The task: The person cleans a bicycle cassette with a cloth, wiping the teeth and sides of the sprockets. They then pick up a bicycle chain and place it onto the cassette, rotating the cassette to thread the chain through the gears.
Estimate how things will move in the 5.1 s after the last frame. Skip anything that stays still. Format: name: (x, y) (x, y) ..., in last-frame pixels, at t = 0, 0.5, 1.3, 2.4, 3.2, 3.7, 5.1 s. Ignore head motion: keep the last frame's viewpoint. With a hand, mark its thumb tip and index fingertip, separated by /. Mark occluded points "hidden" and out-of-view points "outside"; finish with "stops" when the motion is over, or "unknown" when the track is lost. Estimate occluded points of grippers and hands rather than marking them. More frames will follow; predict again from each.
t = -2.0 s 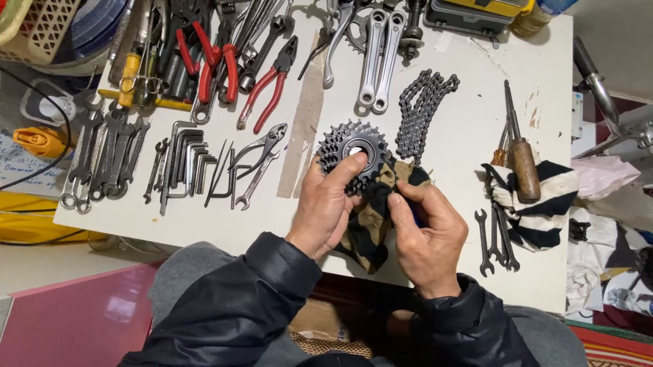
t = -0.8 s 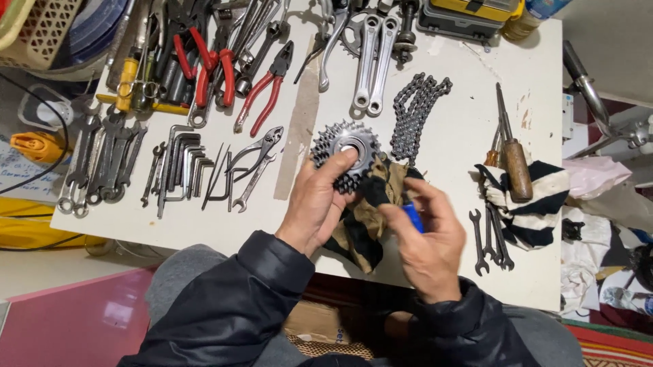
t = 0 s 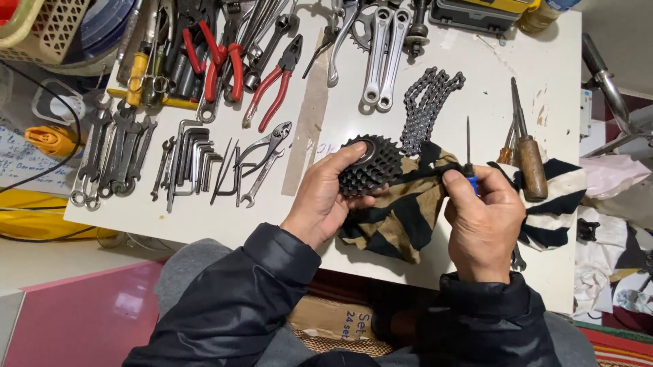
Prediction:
bicycle cassette: (368, 165) (371, 171) (374, 169) (371, 167) (375, 171) (377, 170) (373, 187)
black and tan cloth: (400, 207) (391, 213) (386, 218) (392, 221) (392, 221) (392, 221) (457, 173)
small blue-handled screwdriver: (470, 175) (450, 182) (430, 198) (478, 201) (485, 184) (454, 186) hidden
left hand: (366, 144)/(362, 157) (368, 147)/(370, 164) (373, 156)/(363, 156) (361, 151)/(363, 147) (358, 151)/(356, 156) (370, 165)/(364, 154) (358, 141)/(401, 167)
right hand: (448, 172)/(456, 173) (425, 180)/(434, 179) (406, 191)/(412, 187) (475, 209)/(478, 193) (481, 194)/(484, 175) (461, 215)/(459, 182) (459, 185)/(484, 154)

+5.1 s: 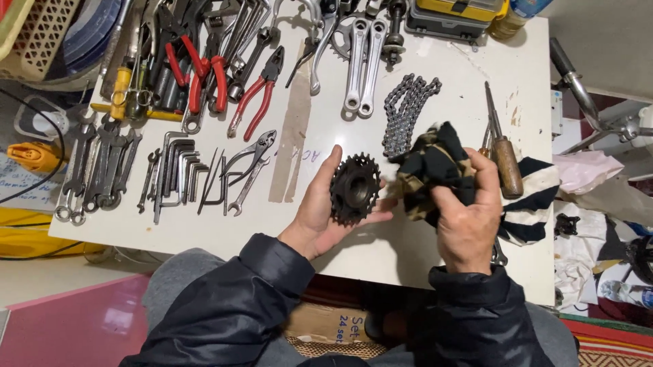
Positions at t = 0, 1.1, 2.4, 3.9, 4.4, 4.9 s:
bicycle cassette: (355, 190) (349, 199) (350, 206) (358, 195) (354, 187) (356, 181)
black and tan cloth: (434, 173) (377, 175) (373, 187) (391, 182) (362, 192) (360, 204)
left hand: (338, 146)/(381, 170) (352, 158)/(377, 166) (357, 170)/(375, 171) (354, 163)/(385, 171) (345, 165)/(371, 167) (342, 160)/(365, 163)
right hand: (436, 185)/(457, 155) (380, 180)/(381, 156) (365, 187)/(369, 176) (382, 196)/(389, 177) (358, 211)/(355, 199) (360, 217)/(350, 210)

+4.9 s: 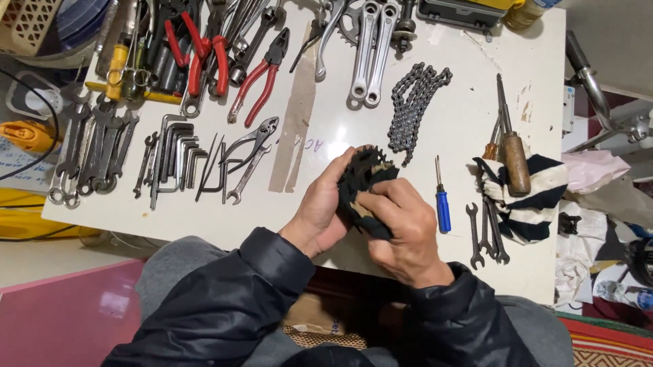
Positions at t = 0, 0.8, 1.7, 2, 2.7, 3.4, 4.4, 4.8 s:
bicycle cassette: (361, 173) (358, 173) (362, 195) (357, 191) (353, 193) (364, 187) (357, 170) (366, 187)
black and tan cloth: (365, 198) (363, 194) (390, 176) (376, 180) (368, 183) (414, 170) (353, 190) (418, 167)
left hand: (347, 151)/(372, 154) (345, 148)/(370, 149) (369, 162)/(386, 162) (349, 154)/(381, 160) (352, 157)/(374, 153) (350, 147)/(378, 150) (347, 146)/(371, 152) (356, 152)/(384, 151)
right hand: (365, 211)/(355, 204) (363, 207)/(349, 201) (385, 174)/(392, 164) (367, 198)/(366, 182) (363, 198)/(364, 182) (415, 163)/(422, 148) (357, 218)/(349, 194) (427, 155)/(427, 149)

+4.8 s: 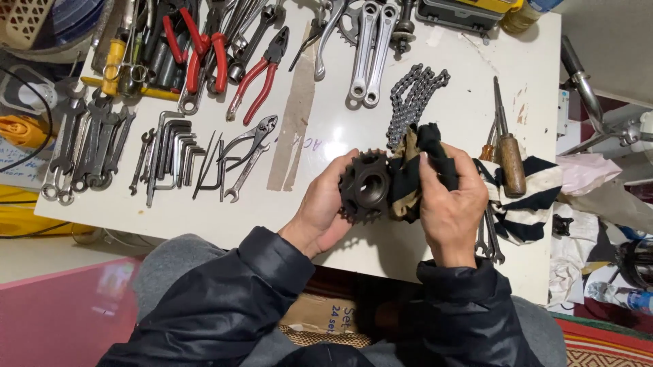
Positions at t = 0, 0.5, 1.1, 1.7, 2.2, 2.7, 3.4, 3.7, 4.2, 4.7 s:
bicycle cassette: (366, 188) (366, 194) (362, 190) (360, 178) (358, 177) (354, 178) (347, 175) (348, 173) (345, 172) (349, 175)
black and tan cloth: (418, 168) (406, 179) (398, 178) (364, 189) (357, 209) (391, 188) (364, 205) (397, 188) (399, 195) (432, 172)
left hand: (356, 152)/(384, 152) (359, 159)/(394, 166) (360, 154)/(388, 151) (352, 155)/(376, 153) (340, 152)/(363, 150) (334, 135)/(370, 145) (320, 139)/(344, 151) (306, 139)/(329, 150) (308, 139)/(332, 147) (309, 142)/(335, 149)
right hand: (427, 157)/(428, 151) (397, 179)/(406, 159) (391, 176)/(400, 165) (360, 202)/(362, 184) (352, 224)/(342, 204) (390, 185)/(393, 174) (363, 220)/(362, 206) (400, 189)/(399, 180) (400, 190)/(403, 181) (451, 159)/(456, 155)

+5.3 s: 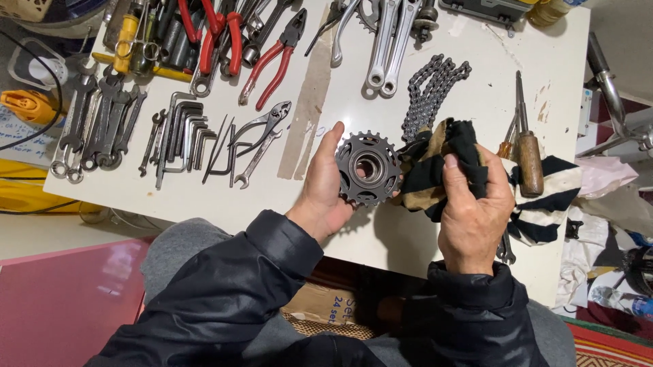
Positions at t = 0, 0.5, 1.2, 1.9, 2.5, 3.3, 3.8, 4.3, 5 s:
bicycle cassette: (366, 168) (370, 174) (381, 173) (369, 182) (381, 183) (370, 172) (376, 170) (385, 160) (374, 170)
black and tan cloth: (441, 167) (389, 181) (390, 194) (387, 195) (389, 204) (397, 199) (383, 202) (388, 232) (382, 210)
left hand: (325, 135)/(352, 145) (360, 132)/(379, 143) (378, 147)/(384, 149) (370, 136)/(368, 149) (381, 150)/(383, 154) (352, 137)/(374, 135) (372, 147)/(378, 142) (384, 171)/(394, 140) (364, 148)/(374, 145)
right hand: (451, 154)/(456, 147) (384, 190)/(381, 181) (385, 188)/(380, 180) (380, 210)/(376, 189) (383, 206)/(385, 175) (401, 199)/(402, 177) (377, 202)/(370, 184) (402, 181)/(392, 184) (367, 216)/(370, 191)

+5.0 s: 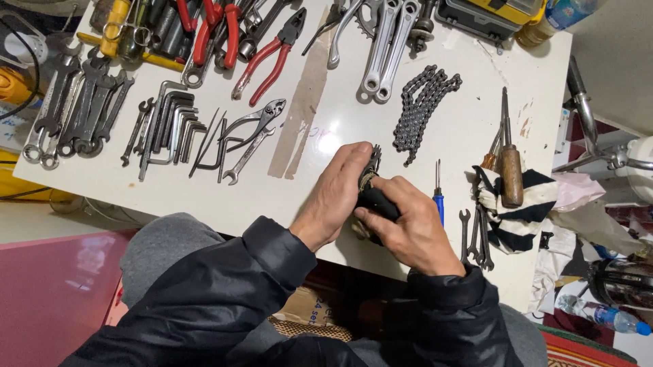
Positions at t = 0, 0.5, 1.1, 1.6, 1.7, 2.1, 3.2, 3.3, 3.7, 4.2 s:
bicycle cassette: (370, 166) (382, 151) (371, 157) (367, 170) (364, 187) (336, 120) (322, 123) (327, 128) (351, 156) (361, 161)
black and tan cloth: (375, 206) (382, 235) (415, 190) (377, 202) (375, 211) (341, 228) (388, 173) (400, 170) (385, 178) (367, 193)
left hand: (363, 143)/(371, 143) (383, 160)/(392, 128) (356, 117)/(375, 114) (369, 124)/(378, 134) (376, 133)/(381, 132) (322, 84)/(317, 51) (297, 81)/(305, 66) (303, 84)/(308, 67) (341, 104)/(347, 111) (361, 129)/(368, 126)
right hand: (360, 212)/(365, 187) (402, 198)/(391, 187) (405, 192)/(414, 168) (376, 206)/(363, 182) (372, 207)/(358, 184) (340, 245)/(333, 219) (391, 170)/(392, 156) (410, 165)/(418, 142) (376, 177)/(395, 157) (359, 208)/(358, 176)

